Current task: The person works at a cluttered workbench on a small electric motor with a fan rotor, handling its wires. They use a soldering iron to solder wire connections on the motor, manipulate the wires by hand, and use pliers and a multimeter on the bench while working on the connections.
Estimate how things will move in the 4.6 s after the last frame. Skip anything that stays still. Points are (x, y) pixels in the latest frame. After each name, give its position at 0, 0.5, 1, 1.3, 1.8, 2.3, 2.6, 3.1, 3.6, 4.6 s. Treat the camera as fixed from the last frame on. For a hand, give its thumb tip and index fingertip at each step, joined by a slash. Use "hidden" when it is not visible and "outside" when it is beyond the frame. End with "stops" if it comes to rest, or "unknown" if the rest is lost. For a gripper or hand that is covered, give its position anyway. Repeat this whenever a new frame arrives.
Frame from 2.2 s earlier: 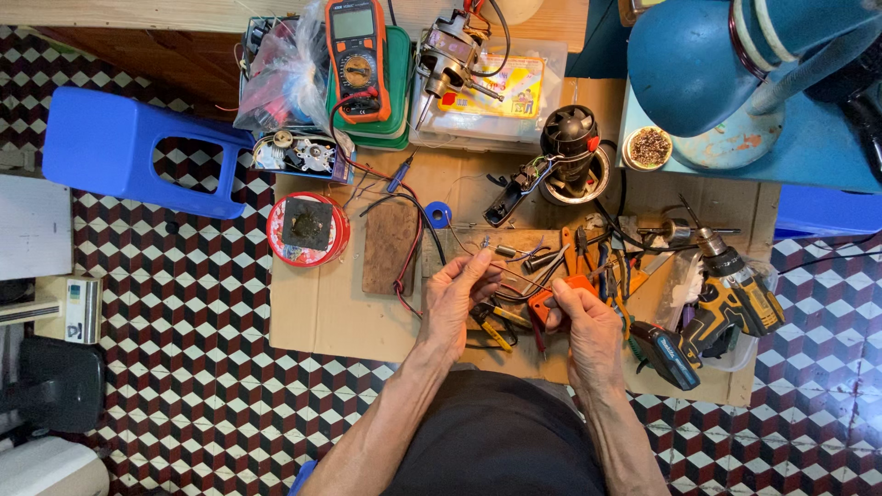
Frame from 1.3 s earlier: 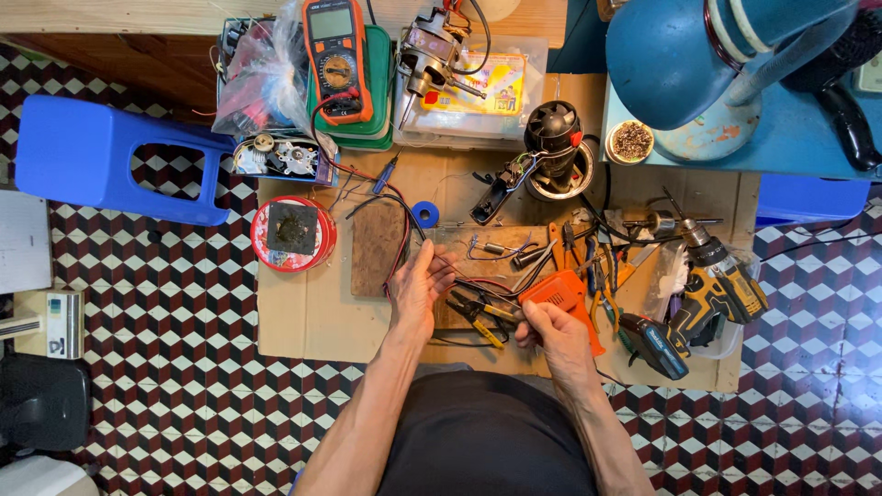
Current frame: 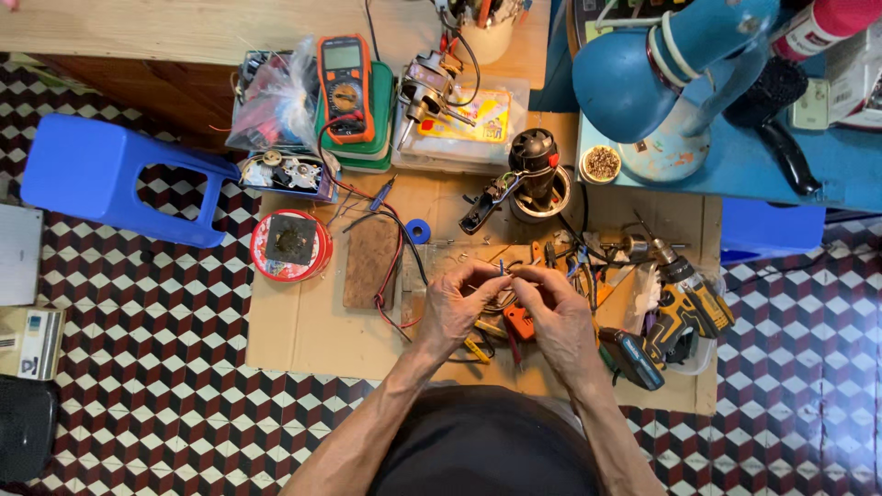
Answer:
short thin blue wire: (502, 276) (495, 288) (489, 292) (489, 279) (484, 279) (471, 307) (447, 306) (395, 301) (472, 324) (462, 283)
left hand: (501, 280)/(500, 273) (486, 276)/(487, 273) (446, 263)/(448, 269) (430, 264)/(432, 272) (426, 263)/(434, 271) (416, 282)/(421, 278) (410, 287)/(409, 276) (391, 285)/(397, 267) (463, 328)/(469, 325) (468, 333)/(470, 313)
right hand: (518, 282)/(513, 272) (512, 317)/(511, 308) (532, 314)/(530, 309) (552, 299)/(541, 303) (546, 303)/(534, 308) (512, 348)/(508, 360) (479, 364)/(477, 378) (497, 377)/(498, 375) (497, 345)/(493, 331) (491, 335)/(485, 333)

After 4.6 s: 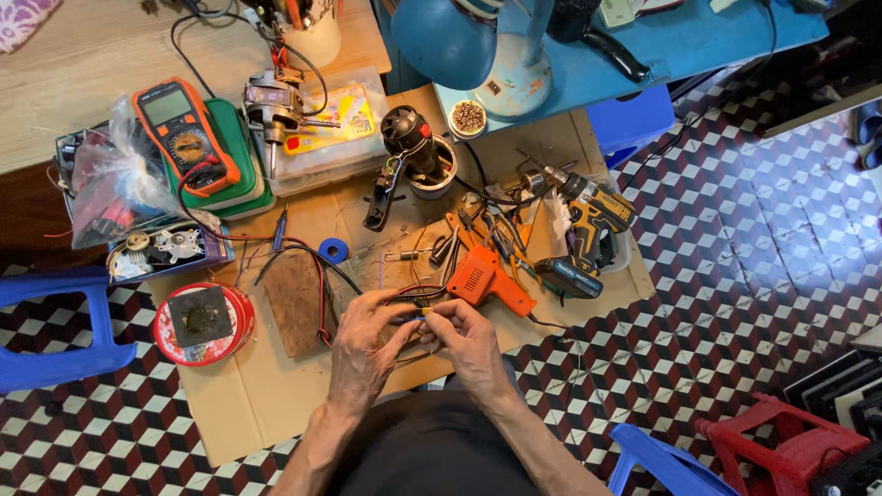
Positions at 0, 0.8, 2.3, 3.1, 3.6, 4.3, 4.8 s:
short thin blue wire: (384, 282) (355, 290) (436, 262) (449, 255) (446, 262) (432, 268) (436, 270)
green-handled utility knife: hidden (596, 314) (473, 343) (465, 340) (457, 347) stops
left hand: (408, 327)/(402, 308) (370, 338)/(382, 332) (416, 295)/(423, 292) (414, 291)/(423, 289) (411, 305)/(422, 307) (410, 311)/(418, 314) (413, 314)/(420, 317)
right hand: (434, 318)/(429, 318) (588, 307)/(593, 303) (450, 311)/(445, 282) (432, 310)/(429, 280) (426, 319)/(424, 294) (426, 322)/(415, 306) (427, 324)/(420, 306)

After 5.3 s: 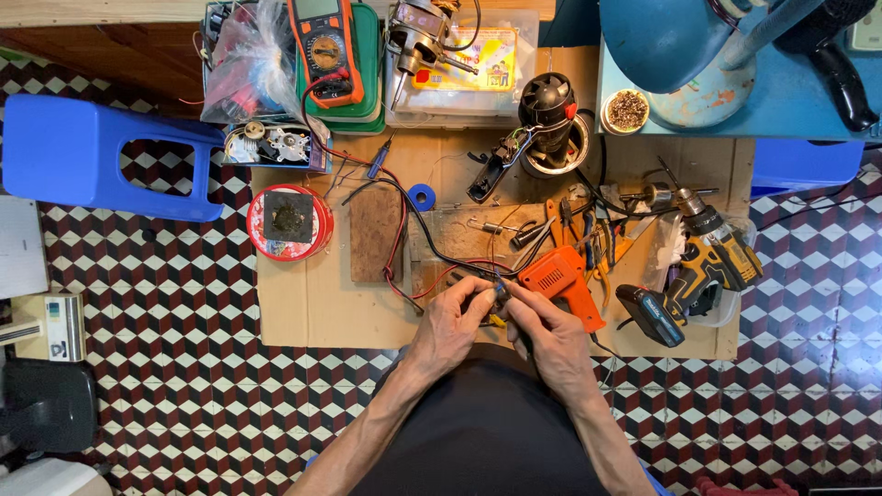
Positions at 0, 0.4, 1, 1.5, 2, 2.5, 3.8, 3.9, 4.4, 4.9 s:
short thin blue wire: (498, 280) (502, 277) (500, 262) (500, 261) (501, 263) (499, 266) (524, 266) stops
green-handled utility knife: (525, 343) (538, 345) (523, 330) (520, 319) (520, 320) (521, 319) (522, 350) stops
left hand: (488, 294)/(493, 297) (495, 294)/(504, 295) (493, 287)/(503, 279) (493, 292)/(502, 282) (493, 291)/(500, 282) (493, 294)/(500, 284) (485, 289)/(492, 288) stops
right hand: (514, 309)/(503, 286) (530, 301)/(511, 281) (504, 317)/(506, 277) (504, 314)/(502, 281) (503, 316)/(501, 283) (507, 313)/(505, 285) (499, 315)/(499, 282) stops

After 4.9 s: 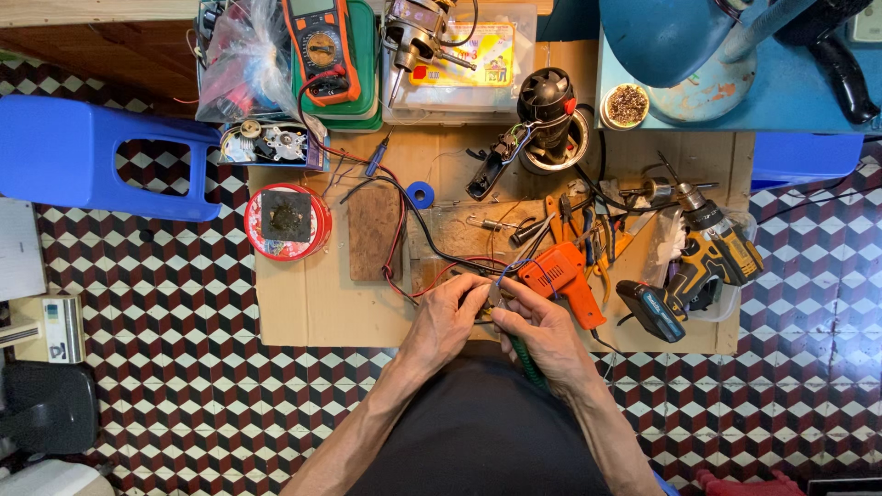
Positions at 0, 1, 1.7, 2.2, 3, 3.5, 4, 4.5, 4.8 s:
short thin blue wire: (521, 262) (507, 272) (507, 273) (504, 276) (520, 268) (536, 261) (543, 261) (515, 248) (518, 251)
green-handled utility knife: (520, 347) (521, 348) (520, 348) (520, 349) (566, 326) (529, 340) (538, 336) stops
left hand: (482, 287)/(490, 286) (481, 298)/(490, 295) (478, 301)/(485, 299) (478, 306)/(486, 305) (461, 324)/(473, 328) (472, 300)/(486, 300) (491, 284)/(494, 287) (496, 277)/(507, 269) (497, 277)/(509, 272)
right hand: (500, 313)/(498, 281) (501, 313)/(493, 286) (502, 312)/(494, 285) (503, 314)/(494, 286) (556, 278)/(549, 255) (519, 290)/(492, 275) (534, 279)/(512, 271) (515, 287)/(508, 261) (515, 287)/(508, 261)

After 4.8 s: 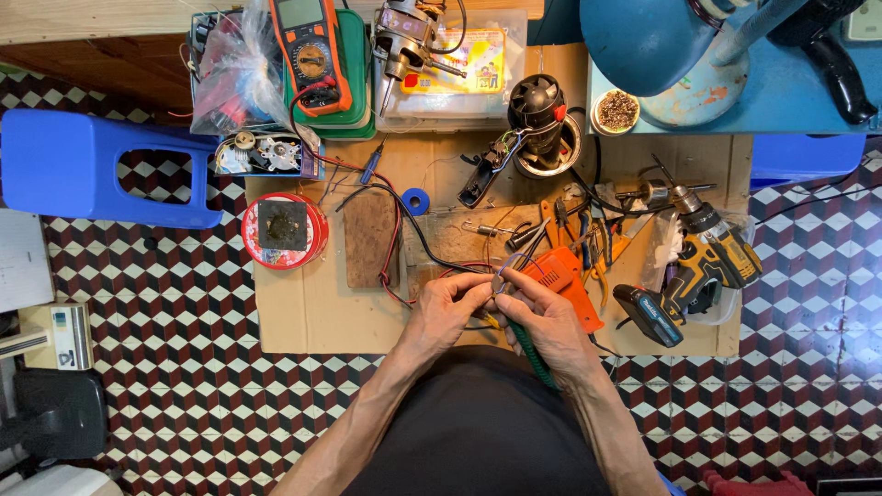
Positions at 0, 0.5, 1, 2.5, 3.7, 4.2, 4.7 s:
short thin blue wire: (509, 260) (512, 263) (515, 278) stops
green-handled utility knife: (525, 340) (526, 340) (555, 332) (522, 347) (525, 351) stops
left hand: (488, 287)/(500, 282) (490, 291)/(504, 285) (494, 315)/(509, 299) (482, 294)/(493, 298) (484, 294)/(492, 303) (488, 301)/(497, 304) (489, 300)/(501, 298)
right hand: (505, 298)/(500, 270) (507, 297)/(499, 276) (540, 284)/(533, 263) (501, 306)/(488, 283) (502, 302)/(487, 284) stops

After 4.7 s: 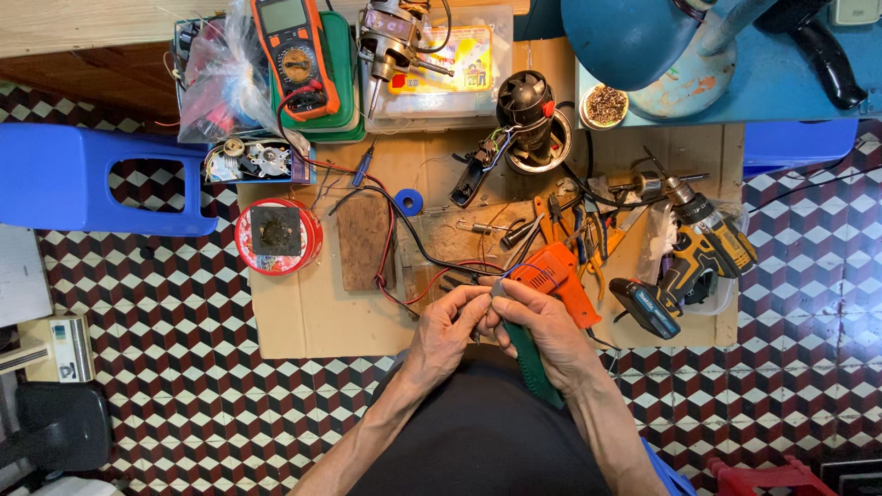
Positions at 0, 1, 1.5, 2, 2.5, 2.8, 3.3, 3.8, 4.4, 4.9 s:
short thin blue wire: (507, 273) (513, 267) (512, 263) (503, 273) (507, 274) (510, 273) (503, 278) (454, 279) (487, 252) (514, 248)
green-handled utility knife: (525, 350) (525, 350) (524, 350) (522, 349) (524, 349) (523, 348) (522, 350) (586, 332) (538, 335) (542, 327)
left hand: (483, 300)/(495, 296) (486, 300)/(500, 297) (480, 302)/(495, 298) (470, 307)/(489, 299) (467, 313)/(485, 306) (463, 317)/(481, 310) (455, 324)/(474, 317) (405, 327)/(424, 320) (449, 293)/(467, 288) (458, 267)/(479, 262)
right hand: (502, 299)/(483, 282) (503, 297)/(485, 282) (501, 298)/(484, 283) (497, 300)/(478, 287) (500, 299)/(482, 288) (502, 298)/(485, 292) (497, 299)/(482, 286) (579, 268)/(563, 254) (523, 268)/(495, 246) (534, 257)/(508, 242)

